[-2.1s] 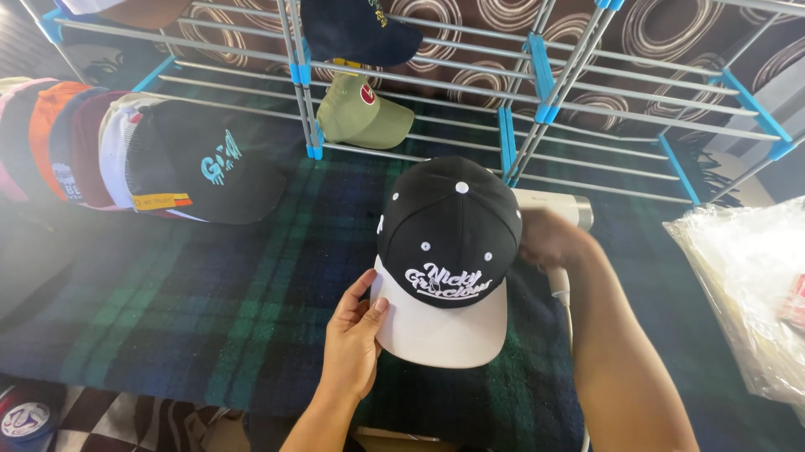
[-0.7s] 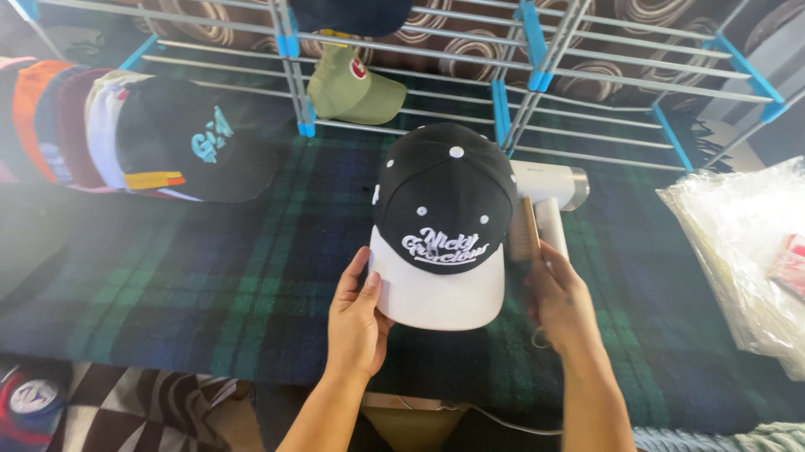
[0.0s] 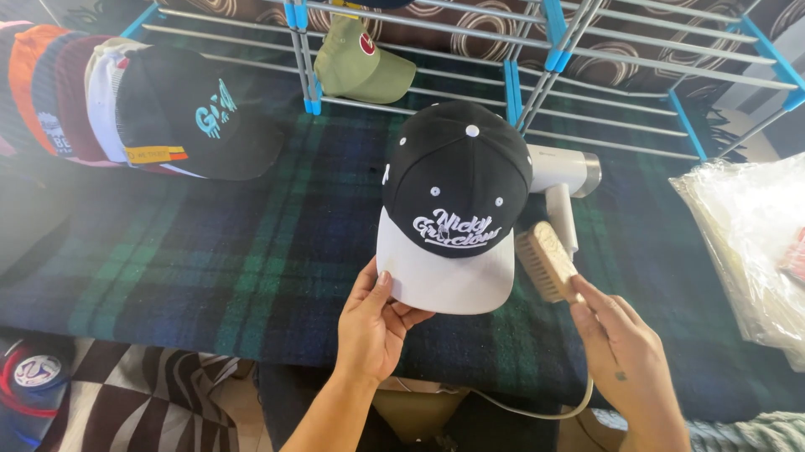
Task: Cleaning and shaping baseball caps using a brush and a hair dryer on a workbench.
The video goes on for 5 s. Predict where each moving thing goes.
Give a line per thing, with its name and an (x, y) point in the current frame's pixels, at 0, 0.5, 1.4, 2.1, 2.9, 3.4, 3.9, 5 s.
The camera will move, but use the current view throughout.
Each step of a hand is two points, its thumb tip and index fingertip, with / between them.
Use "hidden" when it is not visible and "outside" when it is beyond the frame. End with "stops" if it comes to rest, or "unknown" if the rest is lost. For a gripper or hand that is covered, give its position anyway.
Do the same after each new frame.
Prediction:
wooden bristle brush: (562, 279) (557, 285) (500, 226) (431, 253) (508, 212) (457, 235) (447, 272) (498, 341)
left hand: (386, 273)/(390, 250) (379, 275)/(389, 253) (356, 271)/(391, 252) (380, 278)/(390, 255) stops
right hand: (580, 308)/(575, 277) (568, 332)/(548, 295) (534, 282)/(521, 283) (478, 276)/(430, 253) (540, 241)/(520, 222) (501, 254)/(469, 239) (489, 293)/(449, 273) (542, 360)/(519, 326)

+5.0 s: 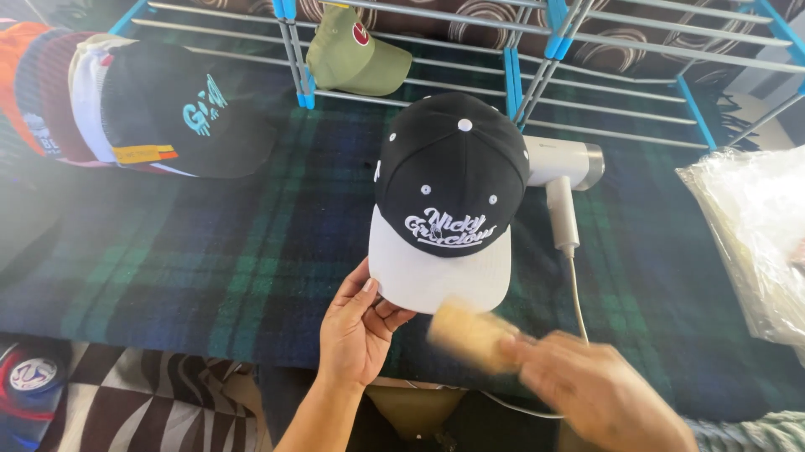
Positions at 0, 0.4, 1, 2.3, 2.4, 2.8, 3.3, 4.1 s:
wooden bristle brush: (493, 344) (497, 153) hidden (444, 110) (446, 126) (405, 109) (316, 186) (420, 91)
left hand: (373, 284)/(377, 260) (374, 283)/(377, 258) (371, 282)/(376, 260) (409, 139)/(415, 112) (419, 142)/(428, 103) (373, 144)/(384, 113) (314, 224)/(315, 191) (367, 108)/(405, 89)
right hand: (538, 364)/(516, 328) (537, 178)/(517, 152) (510, 146)/(496, 148) (501, 239)/(500, 213) (516, 237)/(516, 217) (537, 244)/(536, 229) (538, 248)/(535, 237) (536, 256)/(533, 245)

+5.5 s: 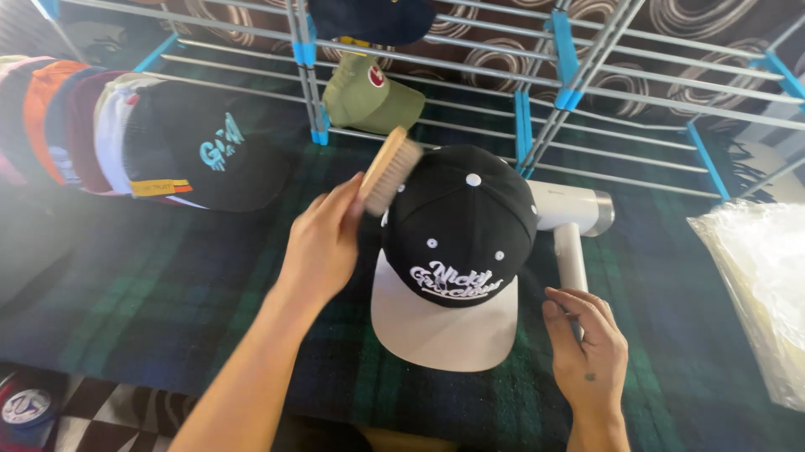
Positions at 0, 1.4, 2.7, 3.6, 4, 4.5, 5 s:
wooden bristle brush: (377, 185) (299, 249) stops
white handheld steamer (hair dryer): (570, 212) (680, 214) (635, 235) (652, 205) (581, 111) (582, 193) (652, 174)
left hand: (357, 206)/(361, 178) (362, 321)/(347, 289) (392, 323)/(388, 288) (387, 325)/(382, 290) stops
right hand: (552, 306)/(550, 293) (683, 267)/(663, 246) (624, 299)/(650, 264) (649, 272)/(653, 263) (608, 138)/(615, 121) (601, 213)/(585, 223) (659, 212)/(650, 225)

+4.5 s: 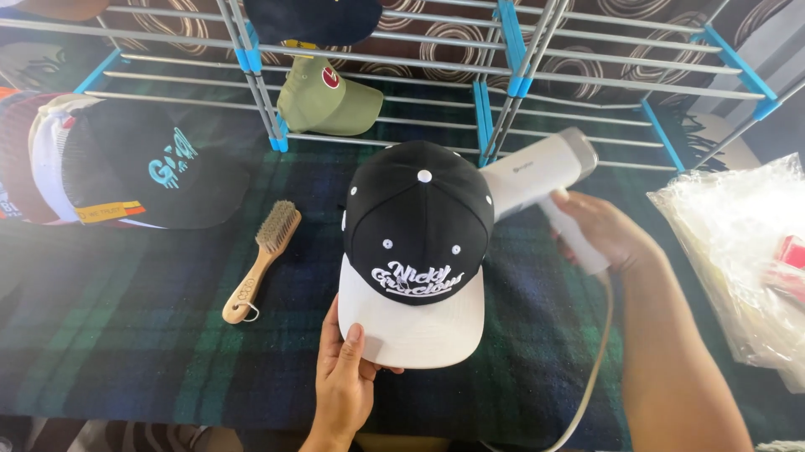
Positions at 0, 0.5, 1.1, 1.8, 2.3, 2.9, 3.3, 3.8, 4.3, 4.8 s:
white handheld steamer (hair dryer): (538, 178) (597, 155) (573, 247) (546, 124) (499, 116) (578, 194) (574, 223) (550, 170) (463, 68) (476, 102)
right hand: (557, 196)/(545, 207) (603, 192)/(598, 204) (574, 283)/(562, 285) (566, 173)/(561, 151) (523, 124)/(526, 151) (592, 226)/(576, 241) (577, 253)/(561, 269) (570, 193)/(564, 211) (501, 79)/(496, 74) (500, 108)/(506, 132)

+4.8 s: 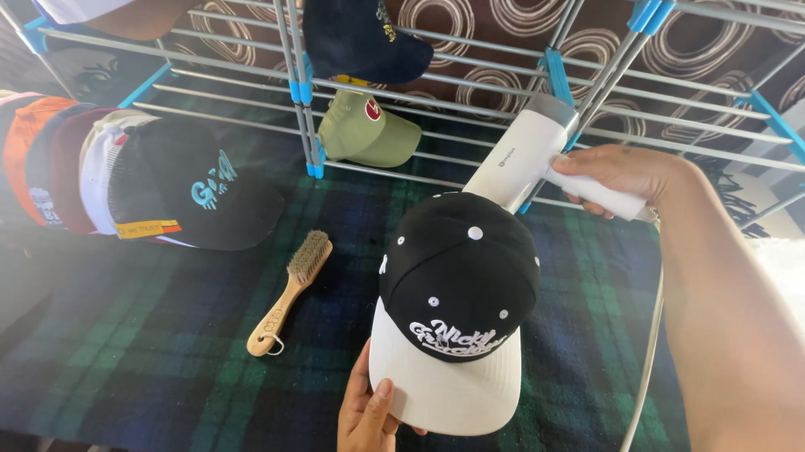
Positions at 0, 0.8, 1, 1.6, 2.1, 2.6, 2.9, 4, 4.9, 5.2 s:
white handheld steamer (hair dryer): (528, 157) (380, 213) (334, 145) (508, 141) (514, 125) (426, 124) (373, 163) (434, 139) (290, 265) (363, 171)
left hand: (387, 380)/(376, 343) (446, 326)/(449, 260) (349, 222)/(355, 211) (476, 181)/(500, 132) (473, 135)/(479, 89) (396, 147)/(382, 144) (350, 191)/(350, 188) (374, 174)/(372, 174) (285, 311)/(275, 308) (335, 232)/(342, 209)
right hand: (555, 167)/(556, 189) (425, 316)/(440, 331) (296, 402)/(300, 331) (541, 311)/(546, 284) (545, 305)/(544, 272) (544, 304)/(545, 271) (544, 302)/(546, 269) (533, 308)/(546, 266) stops

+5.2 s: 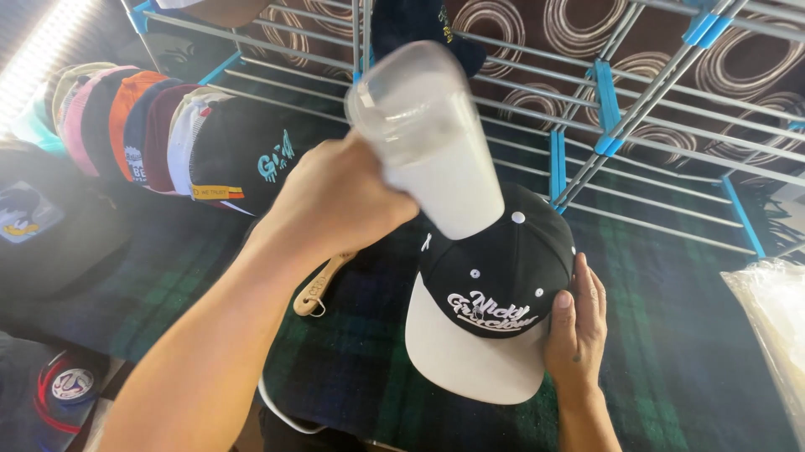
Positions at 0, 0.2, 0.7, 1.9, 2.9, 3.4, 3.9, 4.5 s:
white handheld steamer (hair dryer): (428, 144) (522, 129) (518, 107) (476, 116) (346, 225) (484, 144) (354, 267) (472, 150)
left hand: (399, 194)/(403, 179) (462, 160)/(465, 120) (481, 125)/(476, 110) (424, 154)/(424, 146) (348, 264)/(340, 258) (451, 179)/(431, 135) (365, 288)/(349, 263) (427, 197)/(410, 145)

